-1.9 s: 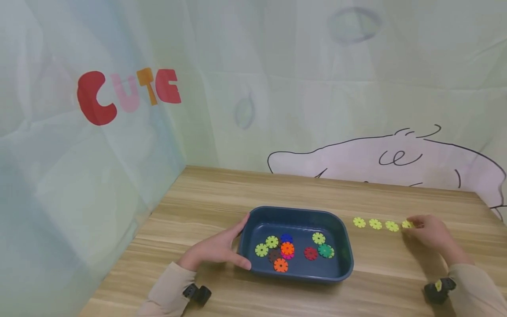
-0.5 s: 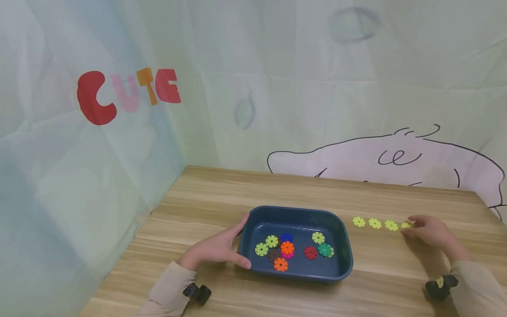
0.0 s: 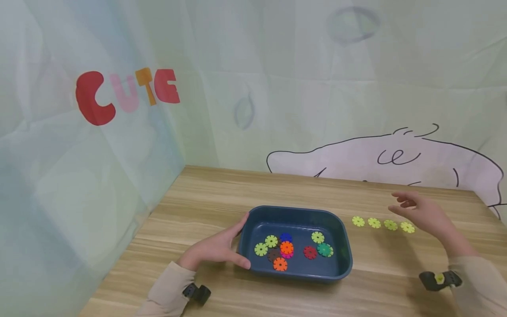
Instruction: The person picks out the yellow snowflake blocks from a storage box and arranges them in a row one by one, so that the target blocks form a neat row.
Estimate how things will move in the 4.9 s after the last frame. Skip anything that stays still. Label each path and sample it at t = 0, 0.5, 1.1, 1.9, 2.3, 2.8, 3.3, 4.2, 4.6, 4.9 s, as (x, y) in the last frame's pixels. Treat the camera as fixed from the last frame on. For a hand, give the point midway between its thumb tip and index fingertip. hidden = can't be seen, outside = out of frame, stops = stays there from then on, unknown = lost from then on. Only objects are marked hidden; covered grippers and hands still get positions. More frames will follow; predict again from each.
yellow snowflake block: (318, 237) (318, 237) (318, 237) hidden hidden (311, 236) (305, 237) (300, 239) stops
right hand: (378, 200) (344, 197) (307, 213) (291, 232) (290, 236) (292, 237) (289, 238) (288, 240) stops

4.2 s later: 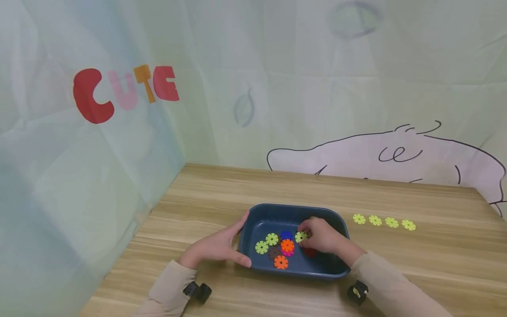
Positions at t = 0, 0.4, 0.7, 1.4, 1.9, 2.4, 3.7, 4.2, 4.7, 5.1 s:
yellow snowflake block: (301, 237) (299, 238) (299, 239) (300, 233) (330, 210) (393, 203) hidden hidden (427, 228) (427, 228)
right hand: (289, 238) (286, 239) (286, 240) (287, 234) (317, 211) (376, 203) unknown

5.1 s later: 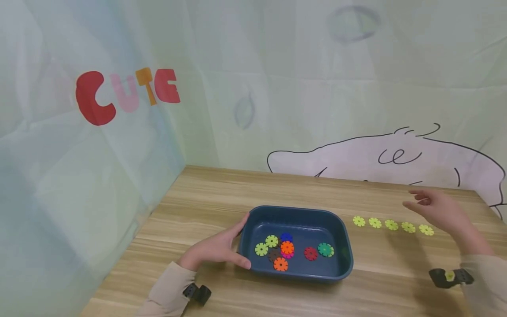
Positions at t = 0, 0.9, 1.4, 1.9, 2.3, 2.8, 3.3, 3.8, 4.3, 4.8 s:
yellow snowflake block: (329, 251) (329, 251) hidden hidden hidden (313, 241) stops
green snowflake block: (324, 249) (324, 249) (324, 249) (317, 245) (312, 241) (309, 241) (307, 239) (304, 238) stops
right hand: (393, 196) (315, 212) (297, 232) (295, 241) (294, 238) (295, 240) stops

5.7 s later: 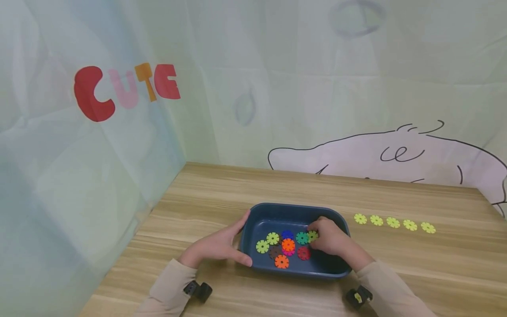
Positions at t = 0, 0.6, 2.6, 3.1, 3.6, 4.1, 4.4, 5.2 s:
yellow snowflake block: (313, 236) (322, 221) hidden hidden (447, 230) stops
right hand: (298, 237) (308, 221) unknown

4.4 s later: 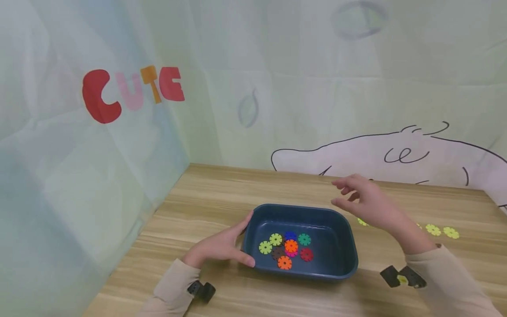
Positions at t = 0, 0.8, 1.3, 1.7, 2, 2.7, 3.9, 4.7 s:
yellow snowflake block: (276, 240) (276, 240) (275, 239) (275, 239) (273, 236) (273, 238) (274, 242) (296, 223)
right hand: (321, 193) (264, 225) (260, 232) (261, 237) (261, 238) (260, 238) (261, 243) (281, 224)

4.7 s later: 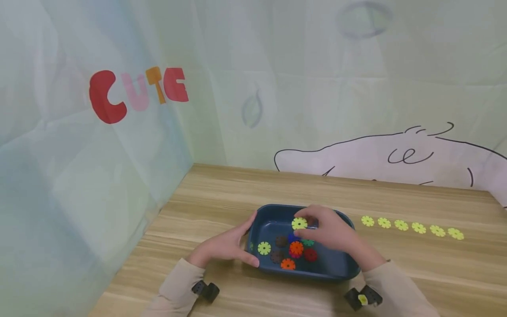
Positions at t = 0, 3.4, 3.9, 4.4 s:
yellow snowflake block: (299, 224) hidden (474, 237) (474, 237)

